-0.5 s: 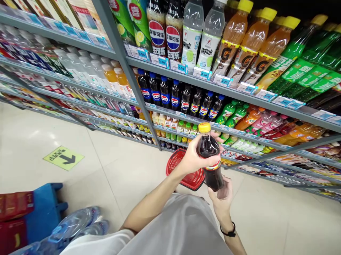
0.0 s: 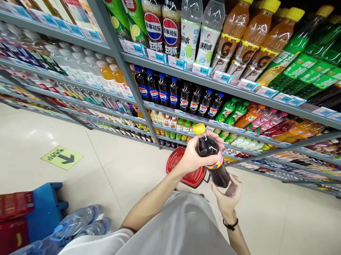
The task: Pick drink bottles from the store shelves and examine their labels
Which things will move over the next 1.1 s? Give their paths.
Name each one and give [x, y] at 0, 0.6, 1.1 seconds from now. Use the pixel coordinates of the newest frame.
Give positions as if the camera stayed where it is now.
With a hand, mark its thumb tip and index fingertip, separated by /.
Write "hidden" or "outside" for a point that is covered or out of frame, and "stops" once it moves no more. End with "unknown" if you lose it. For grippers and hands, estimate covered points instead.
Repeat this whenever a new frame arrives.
cola bottle with yellow cap and red label: [213, 157] [210, 163] [210, 167]
right hand: [212, 182]/[228, 177] [223, 188]/[198, 186] [219, 189]/[208, 214]

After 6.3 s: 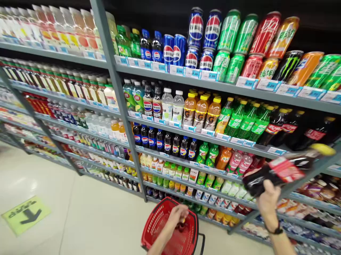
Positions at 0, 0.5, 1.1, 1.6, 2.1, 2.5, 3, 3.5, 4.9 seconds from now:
cola bottle with yellow cap and red label: hidden [198, 205] [193, 198] [197, 201] [200, 200] [200, 199] [200, 197] [200, 197] [189, 195]
left hand: [190, 199]/[191, 207] [194, 199]/[203, 176] [192, 204]/[190, 173] [198, 209]/[191, 172] [203, 211]/[192, 172] [204, 209]/[193, 171] [204, 206]/[192, 171] [204, 205]/[192, 170] [178, 170]/[185, 160]

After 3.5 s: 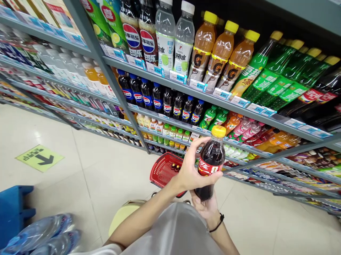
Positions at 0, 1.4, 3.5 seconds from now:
cola bottle with yellow cap and red label: [210, 164] [198, 163] hidden
left hand: [219, 175]/[208, 139] [190, 138]/[197, 126] unknown
right hand: [208, 180]/[192, 189] [205, 185]/[212, 187] unknown

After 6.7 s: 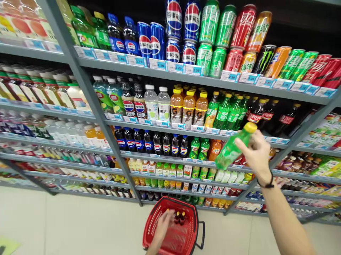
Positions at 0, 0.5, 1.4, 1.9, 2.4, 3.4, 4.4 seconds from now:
green Sprite bottle with yellow cap: [234, 147] [178, 202] [136, 194] [143, 193] [141, 191] [145, 188] [147, 190]
right hand: [235, 142]/[239, 141] [187, 193]/[187, 181] [143, 240]/[138, 230] [149, 235]/[142, 229] [146, 233]/[141, 226] [154, 223]/[161, 211] [165, 211]/[152, 224]

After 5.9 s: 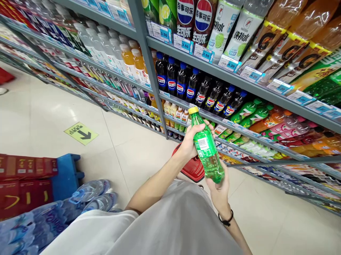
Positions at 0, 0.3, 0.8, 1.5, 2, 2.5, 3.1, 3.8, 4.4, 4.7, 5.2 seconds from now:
left hand: [206, 126]/[208, 125] [203, 126]/[208, 124] [203, 123]/[208, 122] [204, 123]/[207, 122] [200, 122]/[203, 120] [199, 120]/[204, 119] [201, 121]/[203, 119] [202, 126]/[202, 123] [198, 131]/[202, 123] [198, 129]/[202, 122] [199, 132]/[203, 125]
right hand: [208, 177]/[213, 164] [216, 180]/[207, 172] [208, 180]/[217, 163] [208, 174]/[225, 163] [223, 168]/[201, 169] [215, 171]/[206, 164] [203, 170]/[215, 157] [212, 164]/[222, 151] [222, 165]/[206, 166] [213, 174]/[213, 161] [204, 173]/[219, 163]

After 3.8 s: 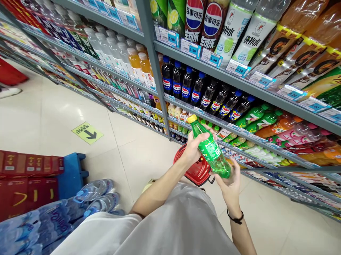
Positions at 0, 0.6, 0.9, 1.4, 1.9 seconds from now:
green Sprite bottle with yellow cap: [210, 148] [208, 151] [207, 151] [208, 153] [210, 155]
left hand: [210, 134]/[209, 130] [206, 139]/[210, 131] [206, 138]/[210, 129] [207, 141]/[211, 133] [210, 146]/[214, 137]
right hand: [218, 172]/[228, 158] [229, 174]/[212, 174] [219, 183]/[219, 168] [210, 181]/[225, 172] [214, 185]/[223, 185]

